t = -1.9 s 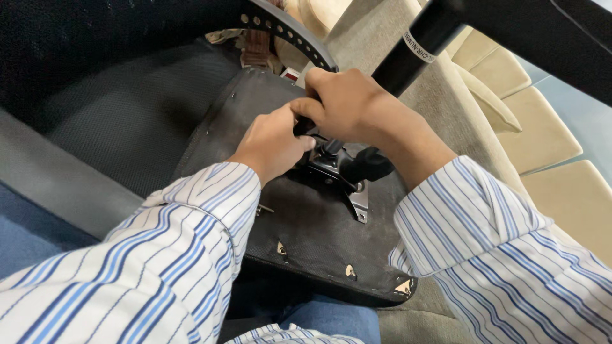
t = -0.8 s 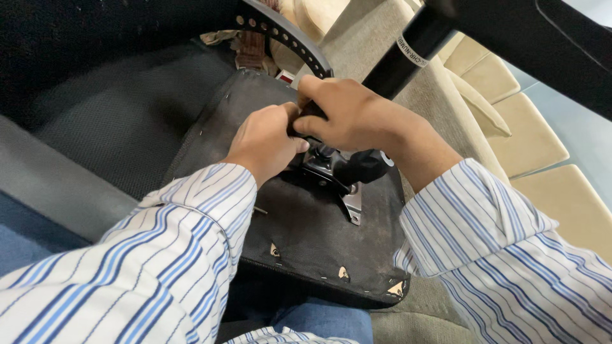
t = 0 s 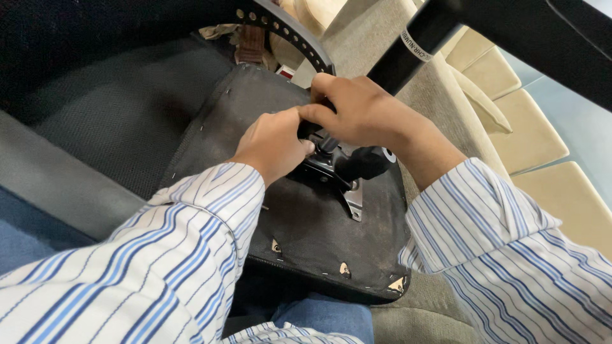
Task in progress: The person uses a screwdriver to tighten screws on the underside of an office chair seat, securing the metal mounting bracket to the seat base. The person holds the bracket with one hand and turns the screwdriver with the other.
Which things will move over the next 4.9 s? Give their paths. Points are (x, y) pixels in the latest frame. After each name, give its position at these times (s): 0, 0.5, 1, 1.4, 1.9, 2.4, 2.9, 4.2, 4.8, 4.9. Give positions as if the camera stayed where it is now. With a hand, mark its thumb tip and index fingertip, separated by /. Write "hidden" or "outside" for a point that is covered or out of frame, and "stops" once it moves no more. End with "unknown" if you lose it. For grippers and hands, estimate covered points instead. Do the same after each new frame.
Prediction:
left hand: (310, 148)/(308, 124) (309, 147)/(305, 121) (301, 148)/(300, 125) (301, 145)/(292, 130) (307, 145)/(296, 131) (307, 144)/(300, 126) (303, 143)/(296, 126) (298, 143)/(290, 132) (264, 184)/(264, 161) (263, 185)/(264, 161)
right hand: (309, 115)/(321, 101) (305, 113)/(319, 101) (300, 112)/(316, 103) (295, 115)/(301, 103) (304, 113)/(314, 107) (309, 122)/(311, 109) (298, 104)/(310, 97) (295, 120)/(298, 97) (310, 123)/(322, 105) (315, 122)/(330, 116)

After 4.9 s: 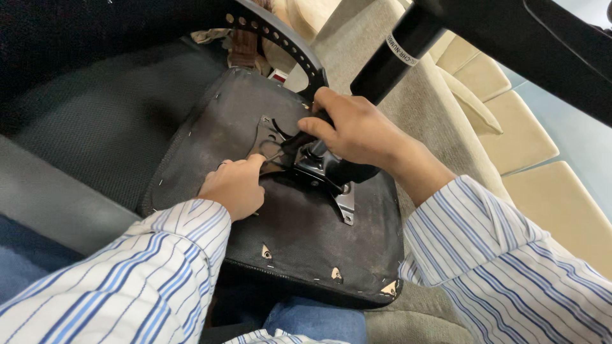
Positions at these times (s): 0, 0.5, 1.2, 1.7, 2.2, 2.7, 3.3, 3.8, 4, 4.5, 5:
black-handled screwdriver: (297, 140) (295, 138) (289, 137) (290, 137) (291, 138) (288, 137) (293, 139) (282, 141) (279, 138) (281, 138) (285, 139)
left hand: (257, 189)/(257, 165) (245, 193)/(253, 163) (242, 191)/(253, 165) (242, 193)/(251, 168) (241, 194)/(252, 166) (241, 194)/(249, 165) (241, 195)/(251, 163) (241, 196)/(250, 164) (241, 196)/(249, 164) (242, 196)/(250, 164) (240, 191)/(245, 164)
right hand: (307, 126)/(323, 119) (302, 121)/(311, 113) (293, 131)/(298, 103) (297, 125)/(304, 108) (294, 123)/(303, 110) (287, 115)/(299, 108) (297, 122)/(308, 113) (283, 125)/(300, 112) (281, 127)/(285, 105) (283, 119)/(295, 103) (288, 124)/(299, 111)

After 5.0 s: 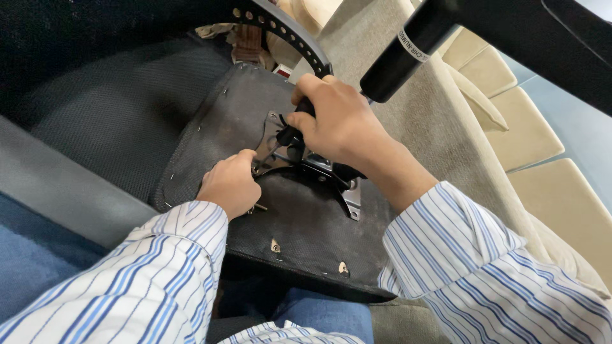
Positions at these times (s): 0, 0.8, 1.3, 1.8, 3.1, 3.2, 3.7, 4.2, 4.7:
black-handled screwdriver: (289, 133) (294, 135) (341, 244) (364, 241) (319, 142) (317, 143) (307, 137) (299, 135) (290, 128)
left hand: (243, 185)/(248, 157) (245, 186)/(256, 161) (250, 187)/(257, 171) (252, 191)/(259, 172) (250, 179)/(256, 168) (248, 181)/(257, 170) (248, 182)/(256, 173) (246, 181)/(257, 166) (247, 186)/(253, 171)
right hand: (293, 118)/(303, 104) (302, 117)/(304, 100) (335, 200)/(346, 208) (339, 196)/(351, 188) (343, 86)/(349, 112) (339, 91)/(344, 115) (326, 86)/(336, 109) (310, 91)/(328, 101) (296, 117)/(296, 102)

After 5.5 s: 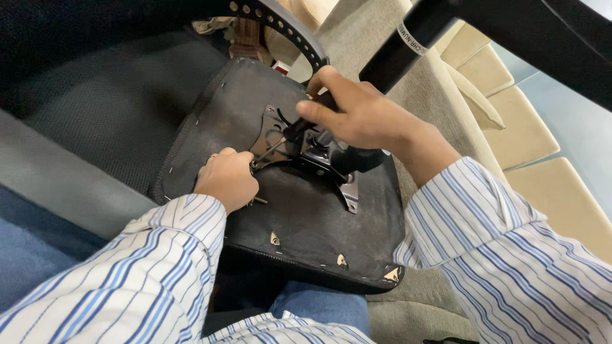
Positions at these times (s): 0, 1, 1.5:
black-handled screwdriver: (298, 127) (360, 239) hidden
left hand: (243, 178)/(248, 168) (260, 158)/(259, 159) (260, 167)/(255, 163)
right hand: (302, 112)/(312, 103) (339, 190)/(342, 191) (333, 192)/(334, 187)

